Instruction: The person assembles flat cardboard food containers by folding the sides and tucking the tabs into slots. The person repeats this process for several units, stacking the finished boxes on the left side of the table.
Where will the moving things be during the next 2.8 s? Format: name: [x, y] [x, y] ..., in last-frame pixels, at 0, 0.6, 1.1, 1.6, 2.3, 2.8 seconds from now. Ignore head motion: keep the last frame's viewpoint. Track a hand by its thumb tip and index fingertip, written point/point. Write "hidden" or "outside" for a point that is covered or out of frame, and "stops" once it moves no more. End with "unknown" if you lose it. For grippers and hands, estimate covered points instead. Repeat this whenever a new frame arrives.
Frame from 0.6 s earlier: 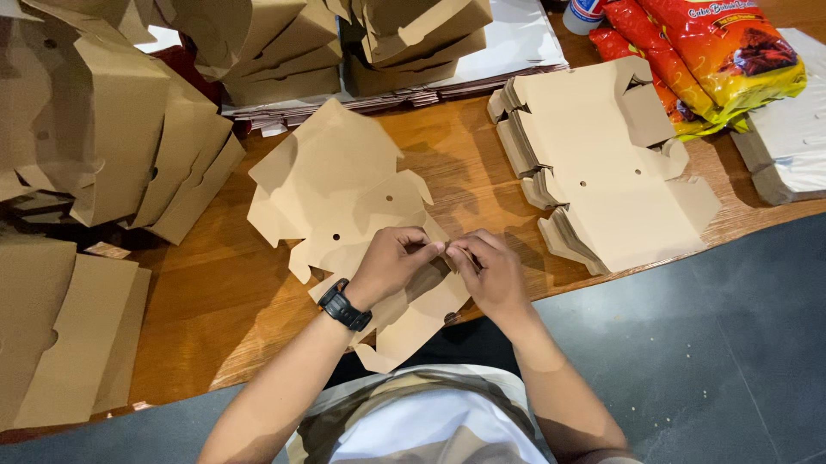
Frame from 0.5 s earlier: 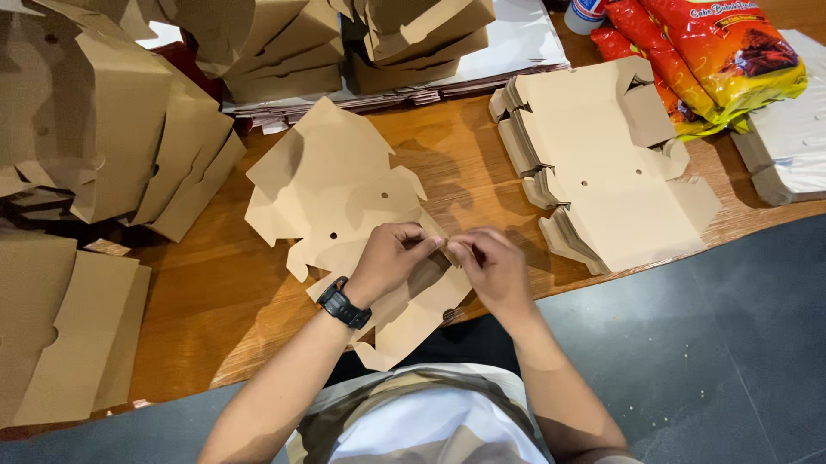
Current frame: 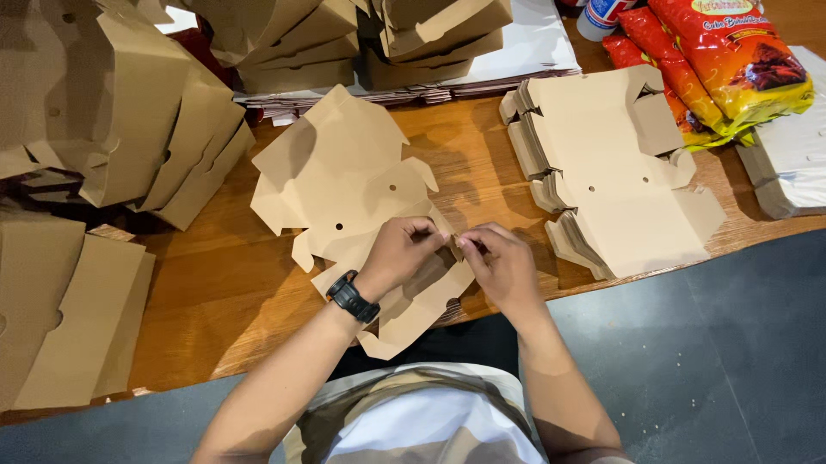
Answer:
brown cardboard box blank: [361, 219] [366, 221] [376, 229] [375, 231] [372, 228] [357, 248]
left hand: [445, 239]/[444, 248] [449, 235]/[438, 230] [388, 334]/[409, 295] [418, 286]/[423, 289] [426, 279]/[422, 283] [423, 270]/[425, 275]
right hand: [463, 241]/[460, 241] [458, 230]/[459, 228] [474, 199]/[474, 190] [473, 309]/[459, 288] [467, 307]/[462, 297] [486, 281]/[486, 288]

